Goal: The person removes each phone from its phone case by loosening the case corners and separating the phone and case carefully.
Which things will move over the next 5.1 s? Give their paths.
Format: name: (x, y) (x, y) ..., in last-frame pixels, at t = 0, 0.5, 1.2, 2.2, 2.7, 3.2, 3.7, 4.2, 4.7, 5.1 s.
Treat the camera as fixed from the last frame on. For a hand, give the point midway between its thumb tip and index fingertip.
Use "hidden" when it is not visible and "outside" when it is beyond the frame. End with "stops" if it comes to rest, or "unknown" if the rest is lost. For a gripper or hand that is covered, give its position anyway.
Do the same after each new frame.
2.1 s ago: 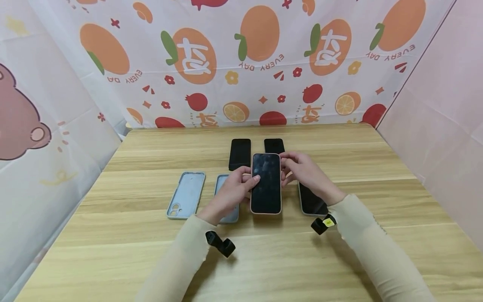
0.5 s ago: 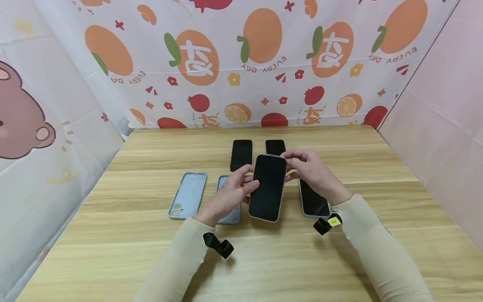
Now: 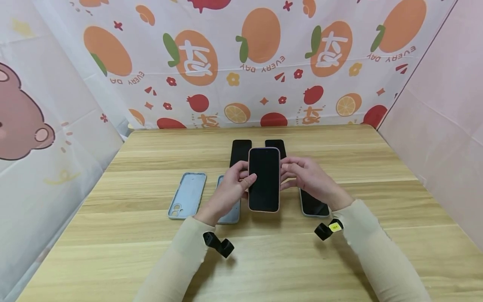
pink phone case: (264, 180) (261, 172) (260, 172) (259, 174) (259, 175) (261, 174) (261, 175) (261, 176) (257, 175) (247, 170)
black phone with dark blue edges: (264, 180) (261, 171) (260, 171) (259, 173) (260, 175) (262, 174) (264, 177) (265, 178) (271, 177) (274, 180)
left hand: (243, 172) (240, 166) (238, 165) (238, 169) (240, 173) (242, 172) (242, 174) (242, 174) (236, 171) (225, 166)
right hand: (266, 167) (259, 187) (259, 186) (267, 172) (262, 175) (262, 174) (264, 176) (264, 171) (268, 172) (272, 175)

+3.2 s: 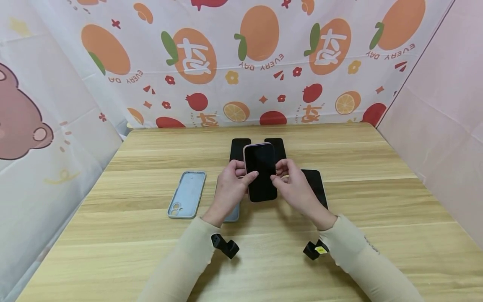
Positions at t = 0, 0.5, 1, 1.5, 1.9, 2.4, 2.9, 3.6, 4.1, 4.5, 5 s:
pink phone case: (260, 173) (261, 174) (260, 174) (256, 173) (246, 168) (254, 183) (263, 193) stops
black phone with dark blue edges: (261, 173) (263, 175) (264, 176) (270, 176) (273, 179) (281, 175) (284, 176) (287, 164) (293, 157) (301, 151) (304, 149)
left hand: (241, 170) (241, 172) (241, 172) (235, 169) (224, 164) (234, 174) (240, 180) (241, 182) (239, 183) (238, 181) (239, 177)
right hand: (261, 172) (263, 174) (263, 169) (268, 170) (272, 173) (279, 169) (281, 168) (285, 156) (290, 149) (297, 142) (300, 142)

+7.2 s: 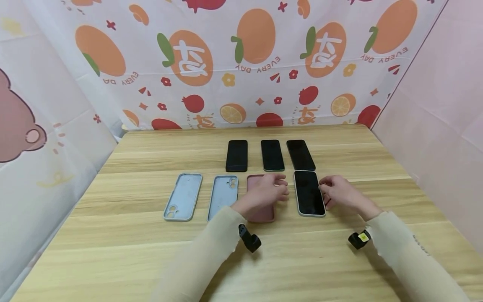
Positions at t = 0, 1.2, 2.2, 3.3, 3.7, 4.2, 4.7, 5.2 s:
light blue phone case: (309, 193) (309, 192) (300, 186) (294, 193) (292, 193) (287, 185) (281, 174) (281, 174)
black phone with silver edges: (309, 192) (309, 192) (300, 186) (294, 193) (292, 193) (287, 184) (281, 174) (281, 174)
left hand: (274, 181) (284, 188) (283, 181) (277, 184) (275, 185) (267, 179) (262, 170) (261, 172)
right hand: (306, 187) (301, 190) (298, 178) (296, 169) (296, 167) (288, 175) (281, 191) (279, 193)

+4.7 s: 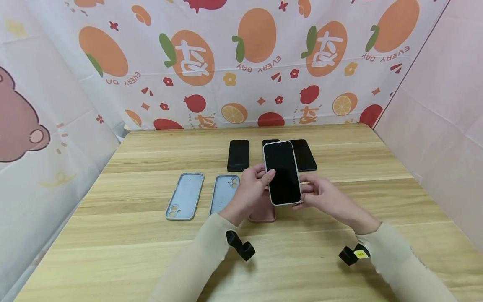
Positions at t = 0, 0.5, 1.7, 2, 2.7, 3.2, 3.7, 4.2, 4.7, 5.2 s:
light blue phone case: (282, 173) (282, 173) (282, 174) (284, 173) (284, 171) (286, 172) (289, 172) (294, 176) (295, 185) (300, 195)
black phone with silver edges: (282, 173) (282, 173) (283, 174) (285, 173) (288, 172) (295, 170) (305, 169) (315, 164) (327, 153) (329, 151)
left hand: (264, 169) (262, 171) (265, 171) (267, 171) (268, 171) (271, 168) (272, 169) (273, 169) (273, 169) (282, 182)
right hand: (283, 190) (281, 192) (287, 181) (288, 182) (287, 182) (295, 178) (305, 175) (315, 170) (326, 159) (327, 153)

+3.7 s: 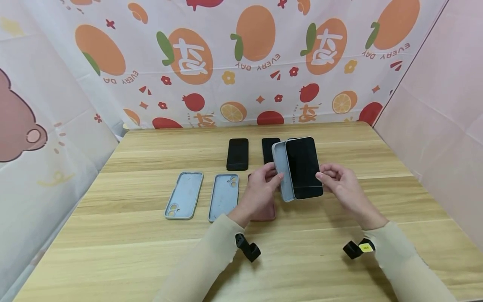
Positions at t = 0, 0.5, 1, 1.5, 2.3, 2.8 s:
light blue phone case: (288, 171) (293, 175) (294, 184) (300, 194) (303, 199) (302, 200)
black phone with silver edges: (304, 168) (314, 163) (326, 152) (329, 149) (327, 151) (327, 153)
left hand: (271, 169) (272, 169) (272, 168) (281, 182) (284, 190) (282, 196)
right hand: (304, 175) (314, 170) (325, 158) (327, 152) stops

